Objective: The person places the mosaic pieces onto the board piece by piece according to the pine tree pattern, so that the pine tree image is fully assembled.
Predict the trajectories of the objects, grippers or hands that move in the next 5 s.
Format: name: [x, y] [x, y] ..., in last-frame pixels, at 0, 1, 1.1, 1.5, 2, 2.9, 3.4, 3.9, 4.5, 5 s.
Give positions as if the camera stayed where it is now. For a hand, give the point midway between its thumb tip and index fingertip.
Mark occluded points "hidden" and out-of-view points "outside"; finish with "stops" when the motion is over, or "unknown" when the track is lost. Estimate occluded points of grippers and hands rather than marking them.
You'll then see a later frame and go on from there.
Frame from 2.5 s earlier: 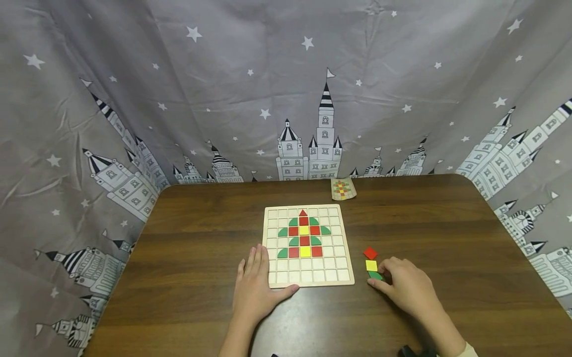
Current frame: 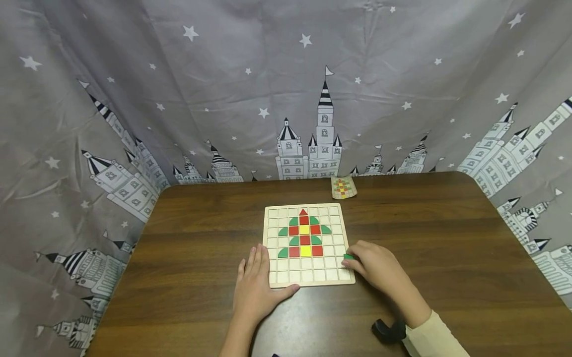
green quarter-circle mosaic piece: [349, 258] [328, 252] stops
red square mosaic piece: [372, 252] [372, 252] [372, 252] [372, 252] [374, 251] [378, 250] [380, 249] stops
right hand: [335, 261] [315, 252] [315, 253] [314, 252] [327, 246] [362, 248] stops

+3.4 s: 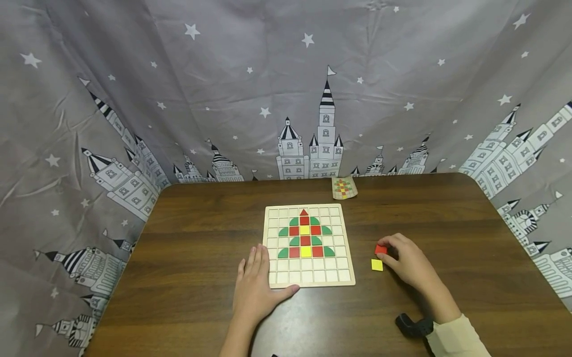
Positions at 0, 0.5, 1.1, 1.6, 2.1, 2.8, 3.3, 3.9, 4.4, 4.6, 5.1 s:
red square mosaic piece: [381, 250] [381, 249] [383, 246] [382, 248] [356, 247] [307, 263] stops
right hand: [366, 250] [368, 249] [370, 247] [366, 247] [339, 249] [291, 264] [290, 265] [291, 265] [292, 263] [303, 254] [352, 252]

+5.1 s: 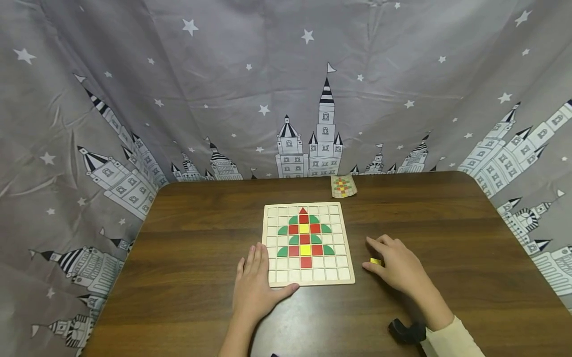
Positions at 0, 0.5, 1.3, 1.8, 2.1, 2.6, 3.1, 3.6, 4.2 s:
yellow square mosaic piece: [375, 262] [377, 264] [364, 258] [313, 275] [307, 278] stops
right hand: [352, 251] [361, 264] [348, 258] [299, 278] [293, 283] [291, 282] [293, 281] stops

